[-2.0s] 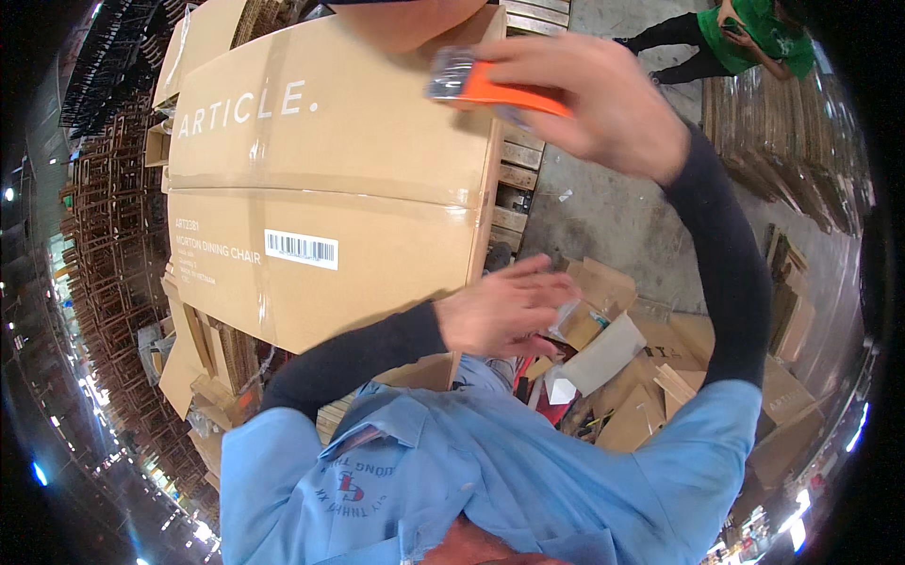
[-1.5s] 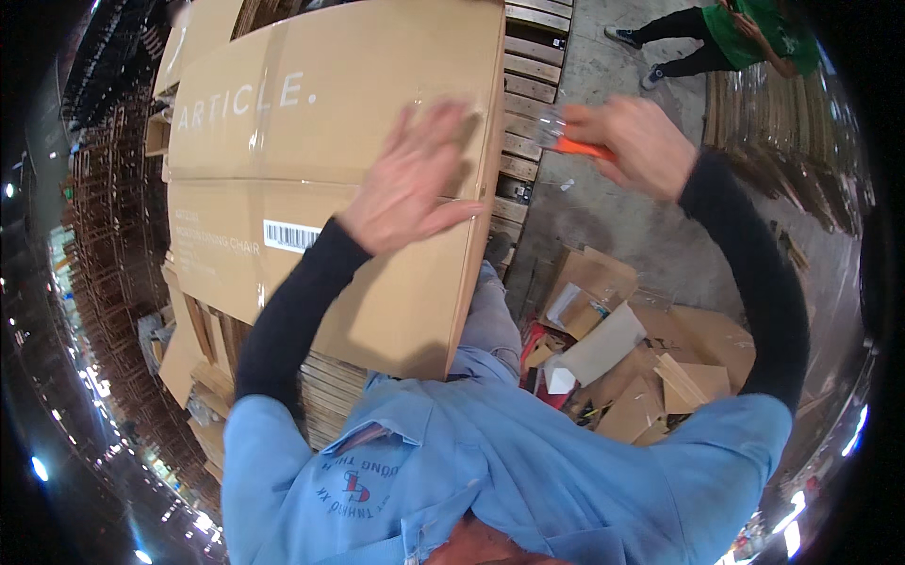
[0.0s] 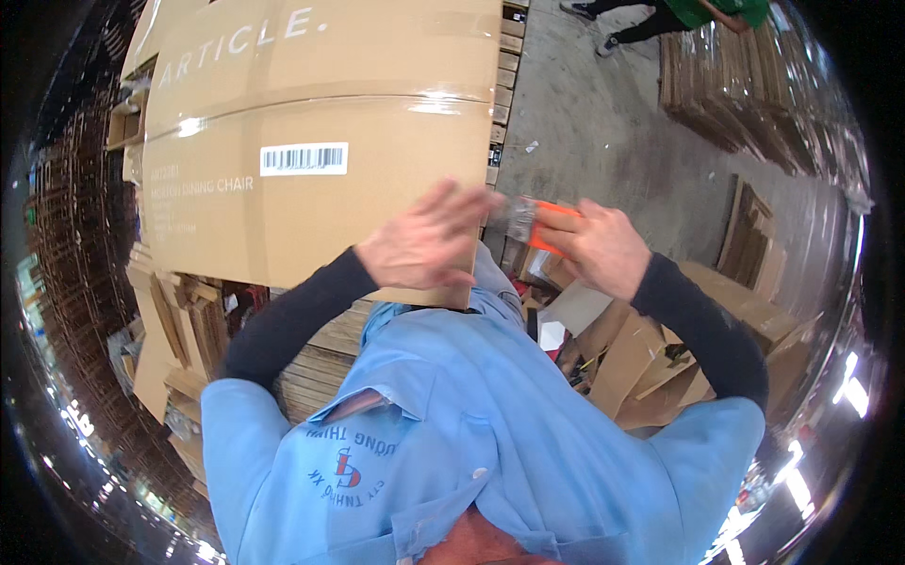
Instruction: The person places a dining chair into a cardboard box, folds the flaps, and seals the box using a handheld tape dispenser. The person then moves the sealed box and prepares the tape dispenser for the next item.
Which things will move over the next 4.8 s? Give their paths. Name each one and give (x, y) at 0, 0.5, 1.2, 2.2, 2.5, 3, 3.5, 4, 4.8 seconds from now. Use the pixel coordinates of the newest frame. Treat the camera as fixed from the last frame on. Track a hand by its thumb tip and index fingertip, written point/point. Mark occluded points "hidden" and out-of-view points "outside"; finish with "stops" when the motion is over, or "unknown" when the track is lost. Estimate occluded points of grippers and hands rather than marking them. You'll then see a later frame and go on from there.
orange tape dispenser with tape roll: (546, 229) (549, 245) (503, 280) (498, 48) (497, 29) (497, 59) (468, 354) (449, 390) (472, 367)
left hand: (463, 282)/(467, 237) (475, 289)/(459, 235) (495, 183)/(485, 206) outside outside outside outside outside (418, 323)/(438, 309)
right hand: (571, 250)/(552, 238) (539, 219)/(544, 217) (504, 321)/(510, 288) (490, 67)/(511, 42) (491, 44)/(506, 29) (490, 80)/(504, 55) (456, 384)/(475, 362) (432, 408)/(452, 397) (470, 370)/(479, 358)

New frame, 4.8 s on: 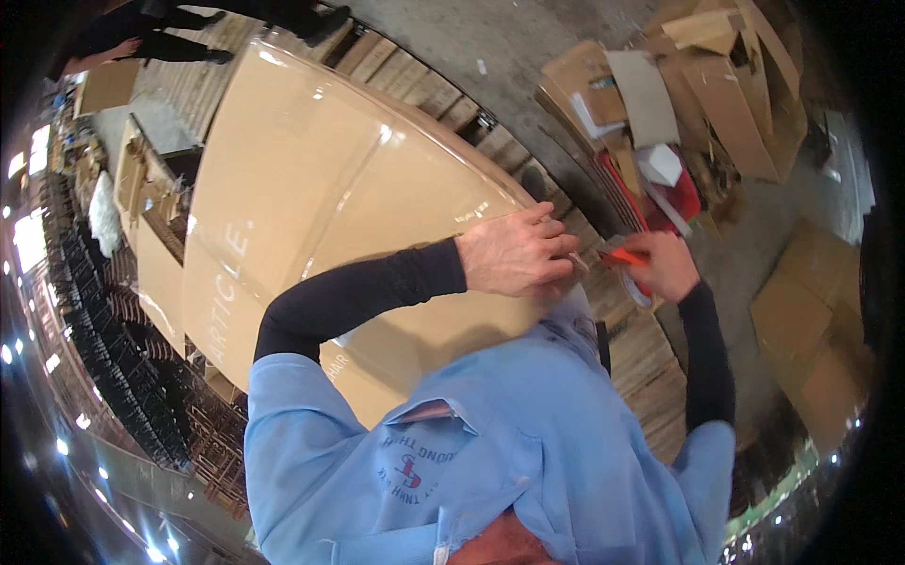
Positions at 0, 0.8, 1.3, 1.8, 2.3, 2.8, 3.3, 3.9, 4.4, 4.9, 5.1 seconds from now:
large ARTICLE cardboard box: (332, 233) (332, 233) (332, 233) (316, 252) (322, 258) (397, 308) (440, 355) stops
orange tape dispenser with tape roll: (632, 268) (633, 282) (668, 296) (701, 170) (526, 324) (608, 321) (525, 466) (444, 410) (420, 496) (442, 411) (438, 429)
left hand: (544, 285)/(547, 258) (262, 41)/(255, 59) (501, 259)/(471, 235) (322, 401)/(314, 403) (338, 406)/(348, 379) (450, 404)/(476, 379) (426, 446)/(433, 438) (393, 327)/(390, 308) (391, 325)/(387, 308) (444, 377)/(463, 367) (450, 377)/(475, 369)
right hand: (633, 273)/(630, 255) (637, 284)/(638, 265) (674, 297)/(679, 279) (722, 193)/(698, 147) (541, 344)/(532, 302) (622, 346)/(628, 292) (535, 480)/(552, 468) (437, 411)/(453, 398) (402, 500)/(421, 486) (435, 408)/(450, 401) (433, 433)/(445, 425)

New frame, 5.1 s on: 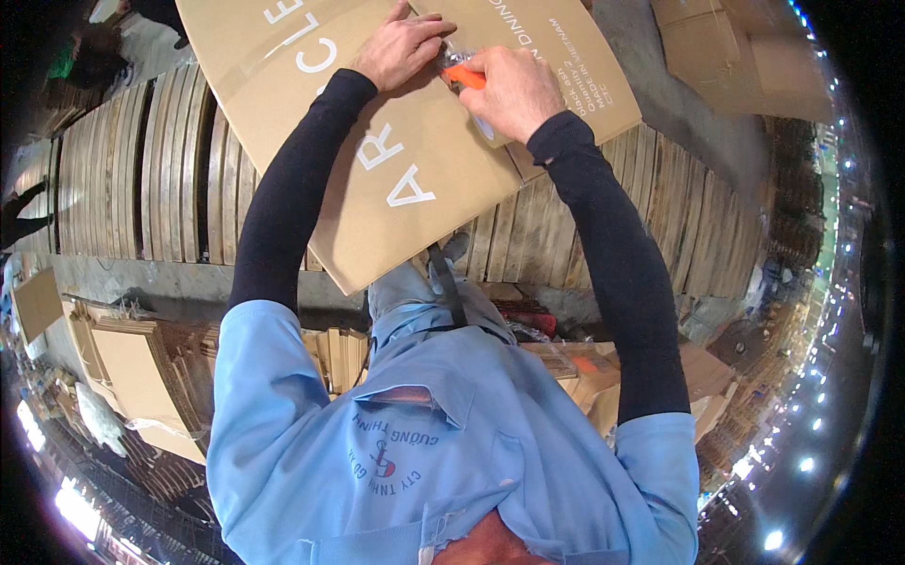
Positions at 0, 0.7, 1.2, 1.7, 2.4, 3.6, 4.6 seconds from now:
orange tape dispenser with tape roll: (474, 89) (549, 212) (551, 248) (579, 197) (615, 125) (572, 256) (531, 357)
left hand: (433, 39)/(449, 23) (469, 147)/(460, 108) (485, 245)/(487, 201) (441, 204)/(466, 185) (532, 184)/(524, 156) (520, 232)/(518, 219) (435, 202)/(441, 165)
right hand: (472, 92)/(476, 81) (557, 240)/(555, 214) (555, 272)/(553, 246) (513, 249)/(514, 248) (614, 138)/(619, 121) (571, 254)/(570, 239) (536, 350)/(534, 334)

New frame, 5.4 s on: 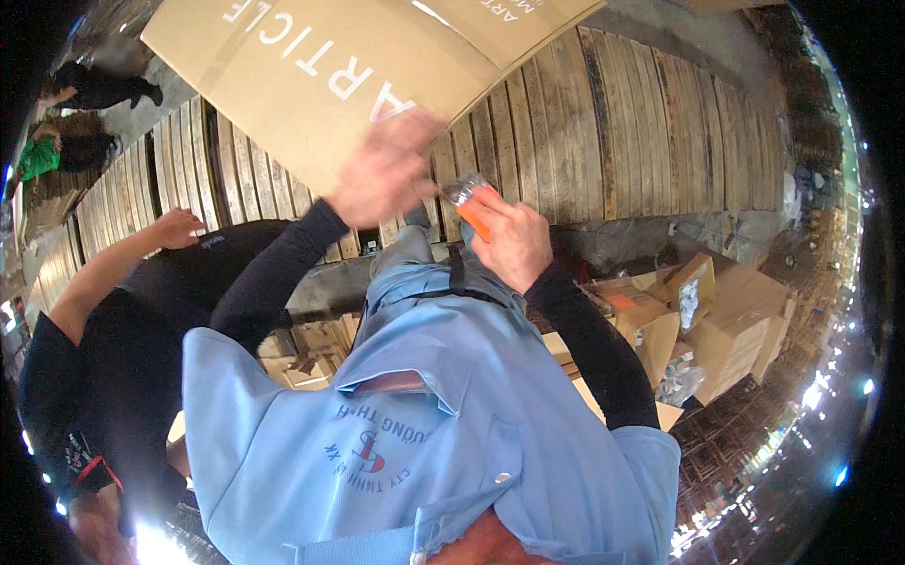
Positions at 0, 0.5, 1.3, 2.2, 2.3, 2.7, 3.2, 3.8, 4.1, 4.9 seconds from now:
orange tape dispenser with tape roll: (478, 209) (485, 199) (503, 191) (477, 89) (489, 92) (517, 87) (517, 85) (526, 119) (512, 149) (471, 175)
left hand: (420, 178)/(420, 149) (446, 216)/(438, 200) (438, 226)/(445, 222) (460, 159)/(383, 174) (466, 142)/(378, 163) (467, 143)/(445, 144) (430, 197)/(454, 162) (488, 168)/(478, 158) (469, 181)/(478, 186) (396, 226)/(385, 231)
right hand: (479, 226)/(467, 207) (484, 200)/(479, 189) (550, 178)/(522, 196) (493, 48)/(440, 78) (501, 50)/(446, 84) (534, 40)/(469, 77) (565, 52)/(501, 47) (565, 84)/(555, 116) (557, 108)/(537, 145) (512, 154)/(479, 180)

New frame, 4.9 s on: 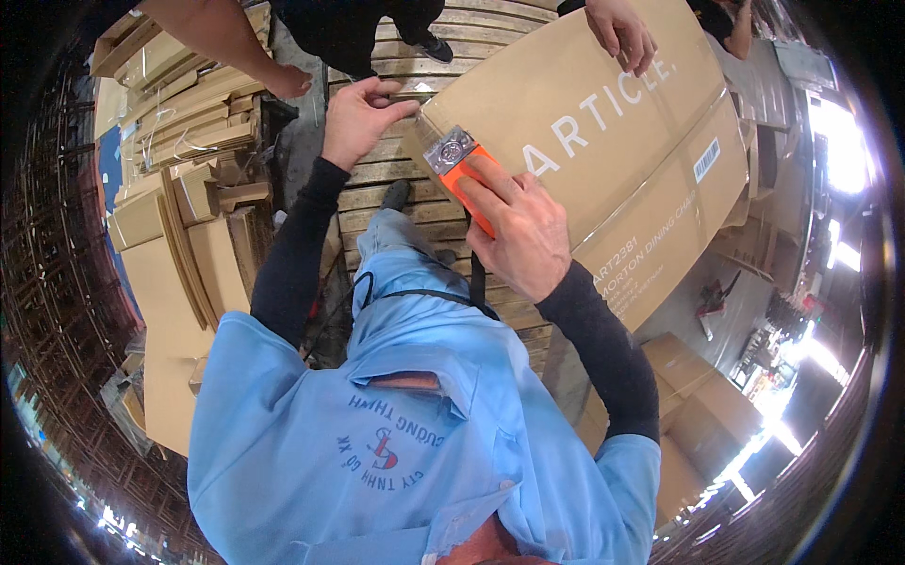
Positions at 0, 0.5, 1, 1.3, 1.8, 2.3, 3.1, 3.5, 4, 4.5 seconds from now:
large ARTICLE cardboard box: (608, 162) (608, 162) (608, 162) (608, 162) (608, 162) (608, 162) (608, 162) (608, 162) (608, 162) (588, 222)
orange tape dispenser with tape roll: (470, 177) (465, 183) (595, 369) (602, 393) (592, 391) (595, 388) (606, 367) (684, 311) (674, 298) (674, 296)
left hand: (405, 99)/(398, 88) (476, 79)/(451, 74) (414, 42)/(394, 29) (399, 30)/(373, 18) (396, 27)/(368, 17) (396, 31)/(367, 18) (433, 142)/(391, 122) (578, 332)/(559, 314) (561, 358)/(544, 333) (463, 144)/(406, 126)
right hand: (487, 223)/(466, 184) (483, 231)/(464, 199) (598, 392)/(598, 378) (601, 415)/(604, 403) (591, 416)/(595, 400) (595, 412)/(598, 397) (610, 369)/(619, 356) (677, 319)/(695, 316) (669, 306)/(687, 298) (668, 308)/(684, 297)

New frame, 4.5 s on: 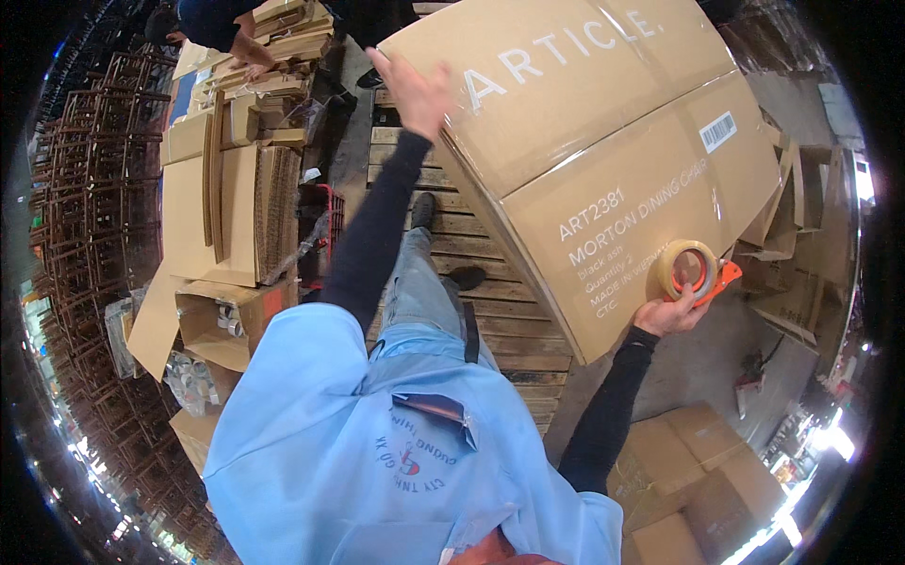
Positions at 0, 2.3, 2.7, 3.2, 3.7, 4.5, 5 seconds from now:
large ARTICLE cardboard box: (580, 155) (620, 153) (659, 220) (638, 200) (663, 124) stops
orange tape dispenser with tape roll: (697, 274) (662, 325) (723, 371) (658, 305) (445, 83) (449, 9) outside
left hand: (445, 65)/(397, 49) (392, 82)/(404, 93) (480, 314)/(487, 268) (488, 314)/(501, 282) (349, 112)/(351, 116) outside/(391, 8) outside/(422, 1)
right hand: (690, 285)/(710, 279) (659, 337)/(678, 340) (716, 378)/(727, 383) (653, 326)/(668, 290) (446, 99)/(460, 70) (468, 8)/(436, 6) outside

